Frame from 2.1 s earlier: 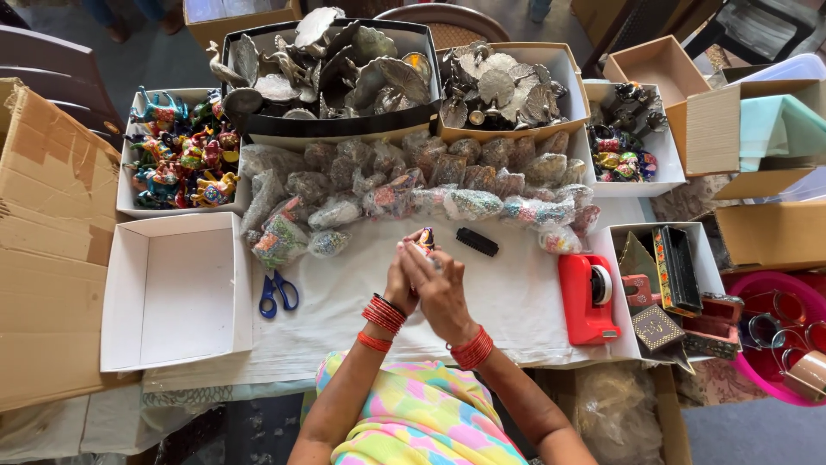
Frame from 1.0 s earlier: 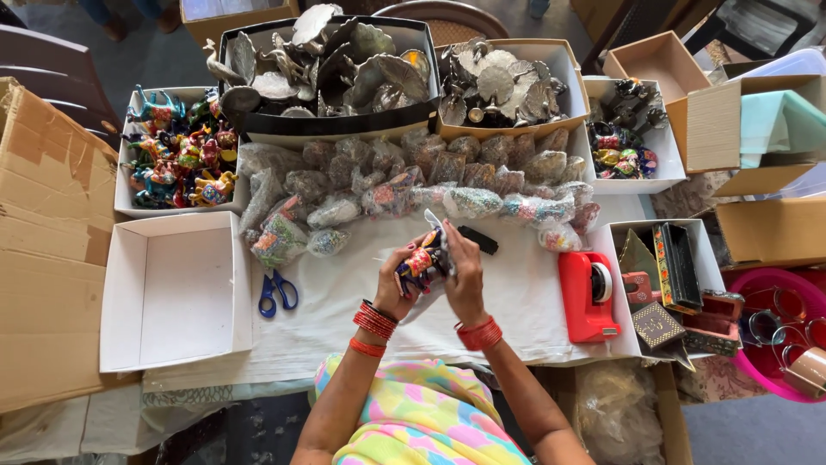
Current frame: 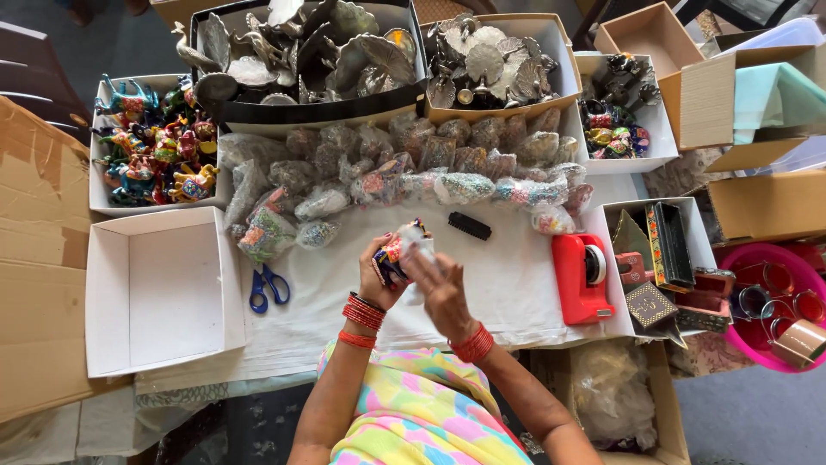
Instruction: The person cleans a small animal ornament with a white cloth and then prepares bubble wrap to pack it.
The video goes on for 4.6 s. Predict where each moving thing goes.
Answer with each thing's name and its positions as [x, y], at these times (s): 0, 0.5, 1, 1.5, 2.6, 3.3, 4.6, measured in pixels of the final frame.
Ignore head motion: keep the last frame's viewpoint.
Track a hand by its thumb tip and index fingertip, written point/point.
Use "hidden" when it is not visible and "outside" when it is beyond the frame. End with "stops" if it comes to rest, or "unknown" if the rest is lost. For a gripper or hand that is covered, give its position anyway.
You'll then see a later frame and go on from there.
small dark blue painted animal ornament: [392, 258] [395, 250] [404, 263] [407, 258] [415, 237] [415, 258] [425, 262]
white cleaning cloth: [416, 245] [409, 252] [420, 260] [423, 281] [390, 274] [423, 241] [429, 239]
left hand: [386, 235]/[412, 225] [383, 236]/[408, 228] [386, 227]/[412, 230] [381, 228]/[420, 227] [389, 245]/[406, 229] [393, 240]/[419, 224] [402, 243]/[428, 229]
right hand: [428, 275]/[413, 249] [410, 283]/[395, 261] [415, 263]/[407, 240] [439, 244]/[433, 215] [399, 278]/[396, 258] [436, 229]/[439, 194] [440, 226]/[444, 198]

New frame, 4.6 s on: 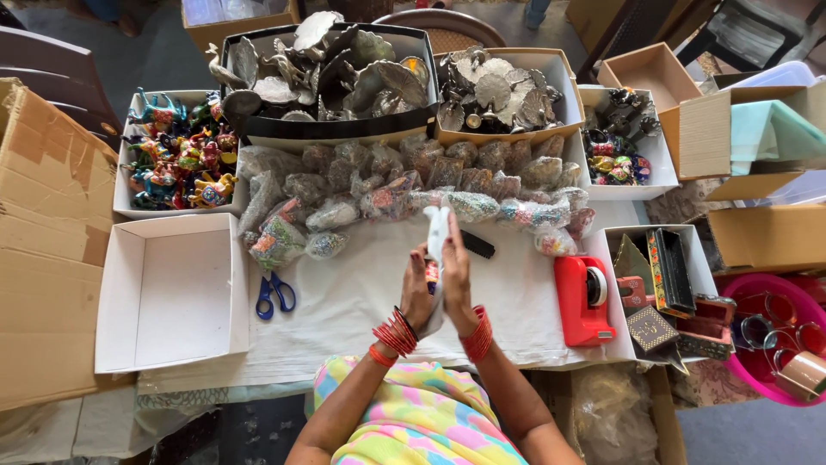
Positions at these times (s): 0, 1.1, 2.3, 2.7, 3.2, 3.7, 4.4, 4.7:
small dark blue painted animal ornament: [431, 274] [441, 279] [440, 264] [418, 261] [405, 253] [425, 265] [411, 260] [434, 274]
white cleaning cloth: [436, 252] [422, 248] [433, 257] [429, 260] [417, 267] [432, 234] [428, 260] [445, 277]
left hand: [410, 254]/[435, 242] [425, 254]/[444, 243] [430, 252]/[421, 225] [406, 242]/[420, 221] [395, 237]/[411, 225] [417, 246]/[429, 226] [400, 242]/[425, 236] [421, 251]/[443, 244]
right hand: [447, 239]/[452, 213] [454, 258]/[440, 249] [462, 246]/[445, 224] [430, 286]/[438, 248] [423, 293]/[423, 256] [447, 258]/[451, 226] [425, 284]/[435, 250] [461, 248]/[462, 219]

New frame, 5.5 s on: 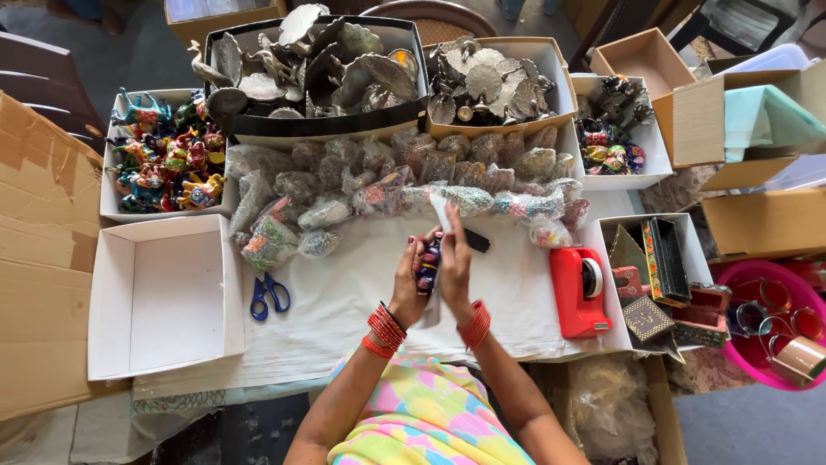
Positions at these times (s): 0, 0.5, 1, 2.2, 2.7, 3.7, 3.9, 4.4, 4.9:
small dark blue painted animal ornament: [427, 265] [427, 266] [427, 252] [404, 274] stops
white cleaning cloth: [438, 265] [433, 293] [408, 278] [458, 285] [496, 277] stops
left hand: [412, 240]/[440, 231] [414, 243]/[440, 236] [397, 243]/[428, 236] [402, 262]/[398, 252] [404, 276]/[402, 255] [389, 372]/[404, 349] [385, 368]/[403, 351] [443, 385]/[464, 370] [435, 382]/[458, 367]
right hand: [445, 232]/[449, 205] [447, 227]/[444, 203] [416, 283]/[409, 258] [488, 258]/[480, 240] [477, 320]/[501, 289] [502, 368]/[514, 332] [506, 355]/[514, 335] [534, 423]/[532, 419] [537, 357]/[532, 349]

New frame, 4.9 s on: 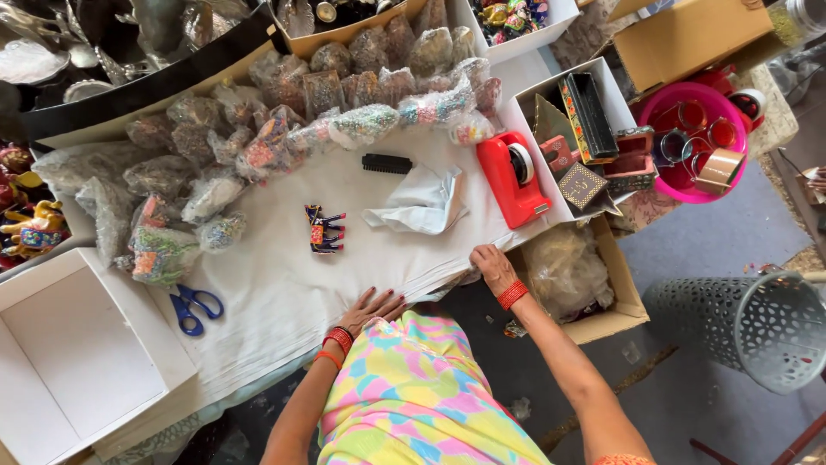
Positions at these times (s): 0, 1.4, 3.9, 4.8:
bundle of bubble wrap: [567, 271] [567, 271] [595, 274] [366, 148]
left hand: [390, 324]/[407, 302] [334, 194]/[352, 172] [31, 456]/[31, 444] [320, 222]/[292, 181]
right hand: [480, 263]/[473, 258] [359, 227]/[350, 208] [596, 290]/[612, 296] [387, 152]/[355, 148]

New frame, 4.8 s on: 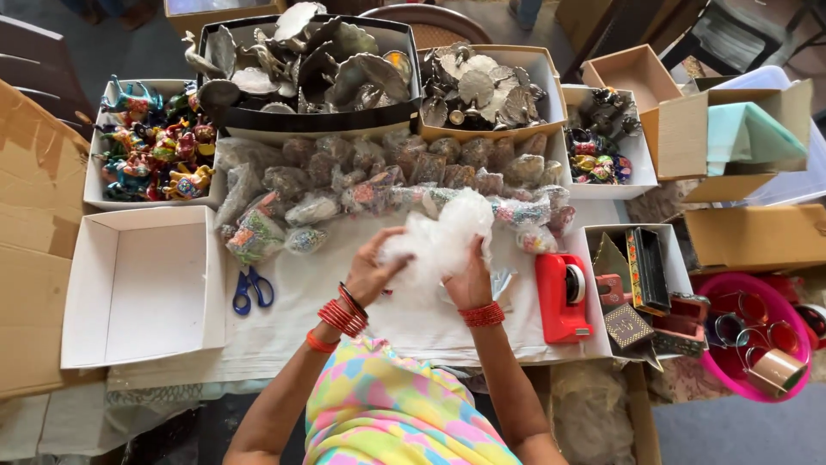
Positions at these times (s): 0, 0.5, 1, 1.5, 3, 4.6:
piece of bubble wrap: [413, 252] [367, 246] [349, 289] [391, 313] [345, 219] [367, 227]
bundle of bubble wrap: [458, 232] [464, 235] [482, 251] [440, 247] [596, 419] hidden
left hand: [419, 269]/[411, 231] [337, 229]/[343, 228] [349, 268]/[331, 262] [415, 267]/[394, 245] [373, 256]/[357, 263] [381, 244]/[370, 234]
right hand: [482, 238]/[456, 228] [504, 242]/[494, 226] [484, 227]/[485, 232] [470, 229]/[470, 221] [580, 393]/[602, 399] [605, 389]/[609, 380]

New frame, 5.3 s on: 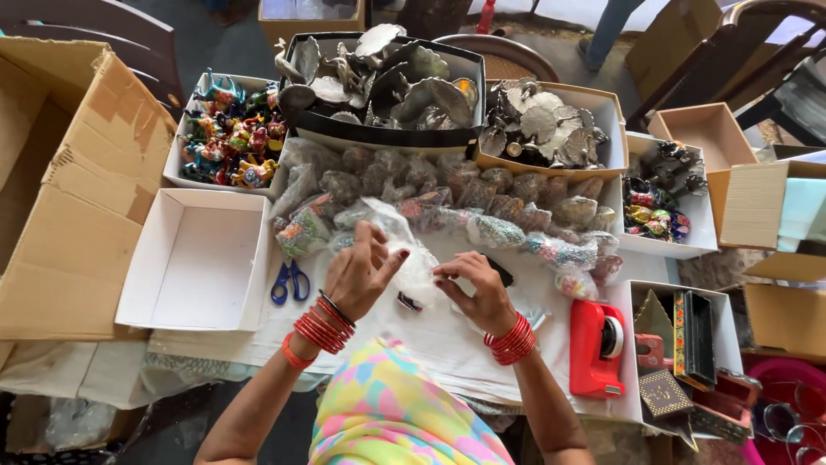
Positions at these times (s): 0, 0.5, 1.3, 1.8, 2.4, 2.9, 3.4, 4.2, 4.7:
piece of bubble wrap: [403, 252] [422, 293] [416, 274] [423, 272] [424, 274] [430, 271] [429, 272] [442, 268] [446, 269]
left hand: [404, 252]/[386, 243] [422, 270]/[419, 281] [419, 269]/[424, 272] [389, 233]/[400, 238] [424, 253]/[421, 229] [439, 246]/[430, 237] [429, 235]/[422, 225] [449, 277]/[440, 257] [437, 261]/[432, 256]
right hand: [439, 285]/[436, 271] [455, 292]/[447, 275] [449, 292]/[458, 265] [468, 278]/[474, 251] [478, 270]/[478, 255] [445, 280]/[464, 240] [451, 287]/[456, 249] [473, 270]/[478, 248] [468, 274]/[479, 251]

